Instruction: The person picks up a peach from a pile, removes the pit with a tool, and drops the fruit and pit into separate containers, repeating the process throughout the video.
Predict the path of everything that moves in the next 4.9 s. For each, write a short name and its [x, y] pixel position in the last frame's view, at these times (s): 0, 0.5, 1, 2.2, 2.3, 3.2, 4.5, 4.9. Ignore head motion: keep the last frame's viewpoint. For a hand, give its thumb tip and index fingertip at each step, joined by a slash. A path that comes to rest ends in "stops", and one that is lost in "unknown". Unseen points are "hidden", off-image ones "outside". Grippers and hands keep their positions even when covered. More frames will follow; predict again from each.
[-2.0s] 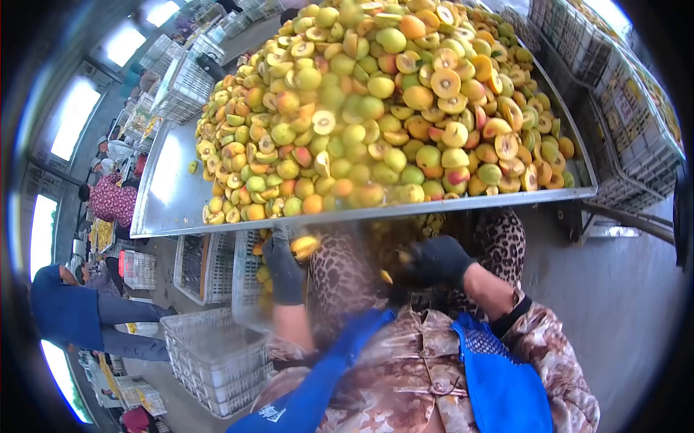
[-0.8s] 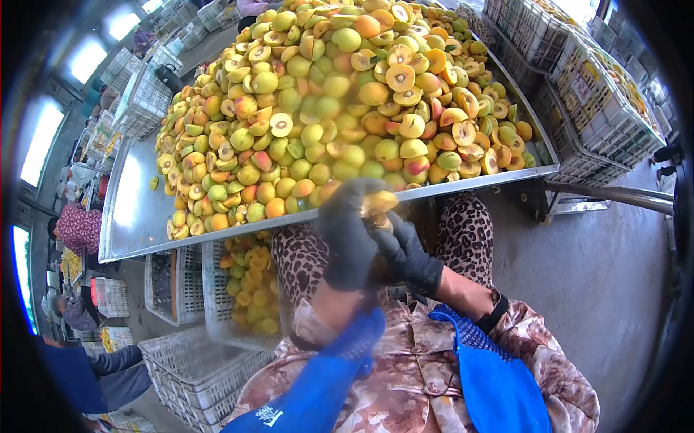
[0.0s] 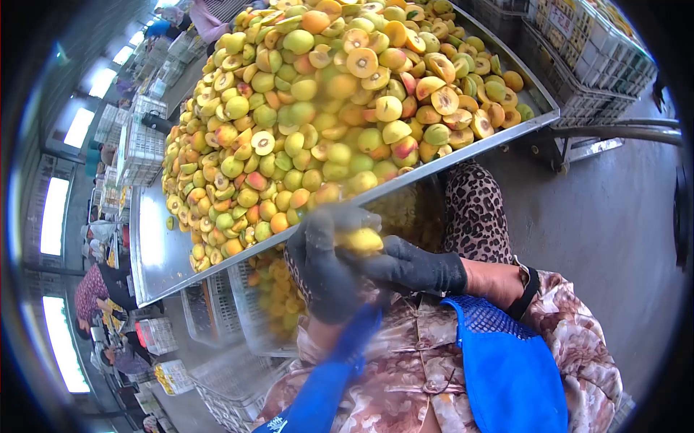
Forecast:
pitting tool with wooden handle: [362, 254] [348, 276] [392, 240] [388, 224] [386, 227] [410, 235] [336, 222] [312, 236]
pale yellow peach half: [360, 241] [338, 248] hidden hidden hidden hidden hidden hidden
yellow peach half: hidden hidden hidden hidden hidden hidden [310, 227] [274, 266]
left hand: [312, 218]/[348, 224] [295, 221]/[336, 230] [350, 164]/[348, 140] [349, 188]/[377, 187] [351, 188]/[381, 193] [369, 139]/[366, 121] [277, 214]/[301, 210] [243, 256]/[265, 249]
right hand: [362, 273]/[353, 274] [365, 295]/[353, 284] [390, 254]/[407, 246] [382, 241]/[375, 229] [381, 242]/[370, 237] [408, 249]/[416, 243] [333, 241]/[329, 224] [323, 258]/[317, 253]

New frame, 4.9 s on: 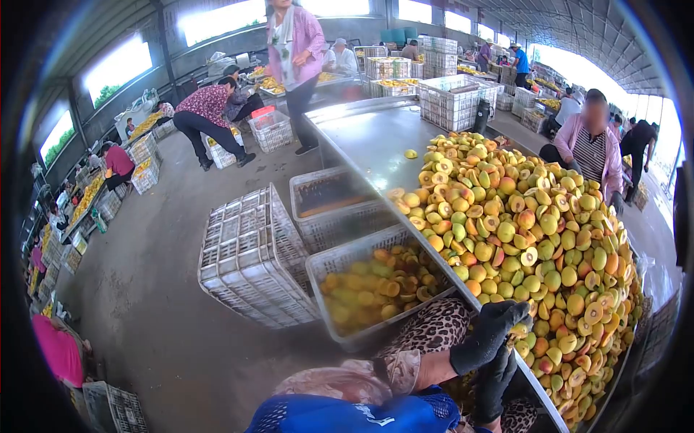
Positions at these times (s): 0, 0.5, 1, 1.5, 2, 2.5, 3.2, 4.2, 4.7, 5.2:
pitting tool with wooden handle: [513, 338] [493, 370] [511, 402] [558, 379] [545, 384] [549, 384] [548, 377] [530, 392] [519, 395] [521, 386]
yellow peach half: [518, 329] [479, 306] hidden hidden hidden hidden hidden hidden hidden hidden
golden peach half: hidden hidden hidden [557, 363] [556, 369] [560, 371] [563, 363] [544, 384] [541, 387] [540, 375]
left hand: [524, 305]/[527, 319] [483, 291]/[485, 298] [554, 364]/[566, 357] [556, 350]/[562, 346] [560, 362]/[564, 358] [563, 374]/[569, 359] [564, 357]/[570, 354] [548, 379]/[549, 383] [547, 364]/[549, 380] [549, 340]/[547, 365]
right hand: [500, 351]/[494, 342] [485, 377]/[483, 372] [504, 404]/[505, 405] [554, 372]/[554, 368] [542, 383]/[540, 382] [536, 385]/[544, 379] [529, 383]/[544, 373] [523, 396]/[520, 394] [510, 395]/[512, 390] [523, 392]/[503, 395]

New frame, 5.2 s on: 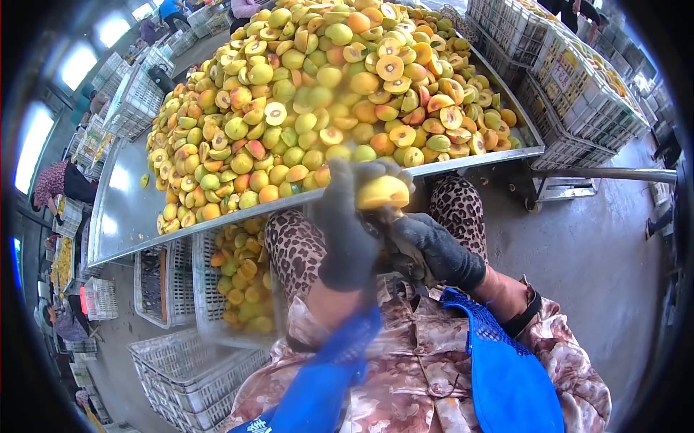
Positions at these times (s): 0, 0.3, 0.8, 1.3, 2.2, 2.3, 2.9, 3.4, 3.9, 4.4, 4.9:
pitting tool with wooden handle: [388, 215] [393, 233] [380, 244] [369, 209] [415, 216] [420, 212] [410, 179] [385, 185] [390, 213] [401, 238] [382, 237]
golden peach half: [382, 194] [392, 218] [365, 210] hidden hidden hidden hidden hidden hidden hidden hidden
red-blushed peach half: [389, 67] [389, 67] [389, 67] [389, 67] [389, 67] [384, 75] [343, 137] [370, 172] [366, 206] [381, 232] [367, 224]
left hand: [334, 162]/[376, 175] [367, 174]/[395, 192] [325, 180]/[359, 184] [367, 236]/[355, 207] [389, 84]/[382, 54] [400, 84]/[408, 59] [346, 124]/[348, 121] [350, 162]/[368, 148] [337, 174]/[370, 184] [370, 212]/[378, 209] [328, 205]/[369, 200]
right hand: [397, 219]/[388, 241] [388, 245]/[380, 263] [380, 262]/[367, 246] [362, 223]/[366, 209] [412, 232]/[413, 231] [415, 223]/[415, 224] [406, 189]/[404, 182] [378, 201]/[379, 191] [390, 228]/[395, 219] [399, 254]/[405, 251] [377, 253]/[374, 238]

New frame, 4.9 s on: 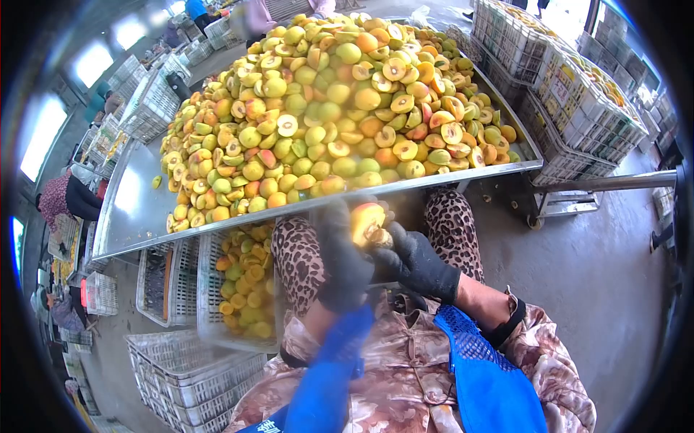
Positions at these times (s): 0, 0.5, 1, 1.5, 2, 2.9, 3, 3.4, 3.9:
pitting tool with wooden handle: [381, 237] [378, 231] [376, 227] [374, 223] [415, 196] [386, 205] [386, 205] [387, 209] [373, 210]
red-blushed peach half: [367, 223] [370, 227] [385, 195] hidden hidden hidden hidden hidden hidden
orange-yellow peach half: [367, 99] [367, 99] [367, 99] [367, 99] [363, 98] [373, 193] [376, 190] [381, 191] [368, 181]
left hand: [331, 202]/[369, 200] [325, 191]/[377, 211] [366, 174]/[378, 186] [259, 177]/[249, 171] [375, 101]/[357, 87] [363, 166]/[378, 180] [371, 168]/[382, 182] [376, 168]/[380, 174] [339, 156]/[369, 164]
right hand: [375, 251]/[373, 239] [369, 261]/[366, 239] [369, 237]/[351, 241] [373, 229]/[374, 234] [411, 204]/[411, 207] [383, 211]/[378, 210] [382, 213]/[376, 209] [384, 215]/[379, 212] [368, 219]/[357, 216]

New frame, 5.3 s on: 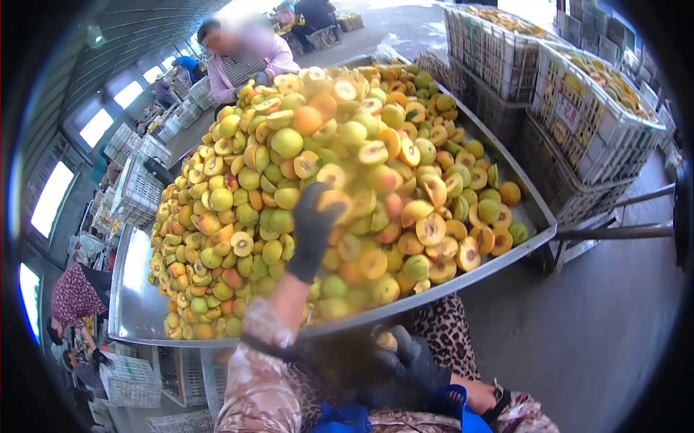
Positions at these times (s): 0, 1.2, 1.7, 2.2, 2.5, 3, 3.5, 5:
pitting tool with wooden handle: [385, 341] [319, 353] [328, 378] [354, 374] [332, 362] [313, 344] [320, 358] [322, 394]
golden peach half: [333, 205] [299, 345] [320, 368] hidden hidden hidden hidden hidden
pale-fleshed green peach half: [242, 244] [242, 244] [242, 244] [242, 244] [254, 268] [292, 330] [300, 352] [306, 402]
left hand: [339, 205]/[329, 190] [262, 330]/[293, 324] [298, 339]/[324, 350] [206, 317]/[202, 312] [249, 248]/[243, 231] [267, 323]/[289, 305] [265, 343]/[295, 323] [270, 398]/[304, 379]
right hand: [374, 356]/[379, 344] [310, 369]/[313, 341] [322, 389]/[319, 387] [345, 389]/[360, 376] [333, 379]/[348, 365] [307, 359]/[312, 343] [309, 373]/[316, 350] [310, 411]/[317, 387]

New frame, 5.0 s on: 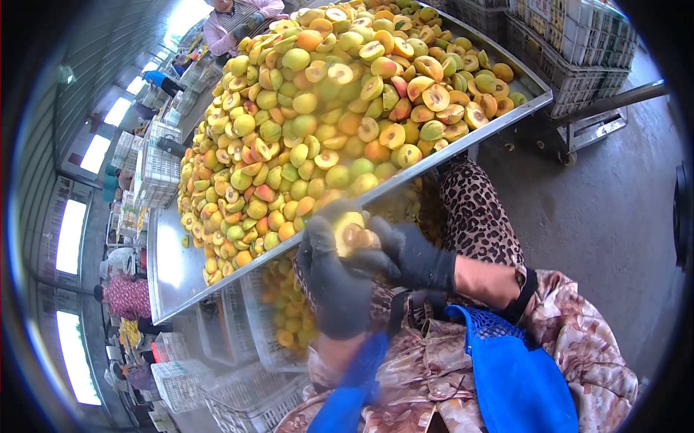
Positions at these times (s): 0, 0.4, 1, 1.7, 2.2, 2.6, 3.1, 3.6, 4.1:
pitting tool with wooden handle: [365, 239] [366, 253] [368, 253] [361, 237] [356, 225] [352, 250] [363, 252] [367, 246] [352, 256]
pale-fleshed green peach half: [349, 233] [349, 254] [330, 250] [335, 230] [314, 234] [319, 236] [333, 238] [345, 233] [328, 245]
left hand: [310, 224]/[344, 207] [307, 245]/[344, 224] [291, 242]/[330, 223] [336, 226]/[303, 209] [271, 228]/[311, 209] [276, 222]/[324, 217] [300, 212]/[343, 222] [312, 212]/[345, 216] [285, 229]/[317, 231]
right hand: [355, 260]/[359, 237] [358, 275]/[361, 250] [364, 264]/[364, 262] [342, 211]/[342, 191] [347, 247]/[355, 232] [346, 270]/[355, 247] [359, 272]/[349, 248] [361, 261]/[357, 246] [342, 274]/[341, 263]

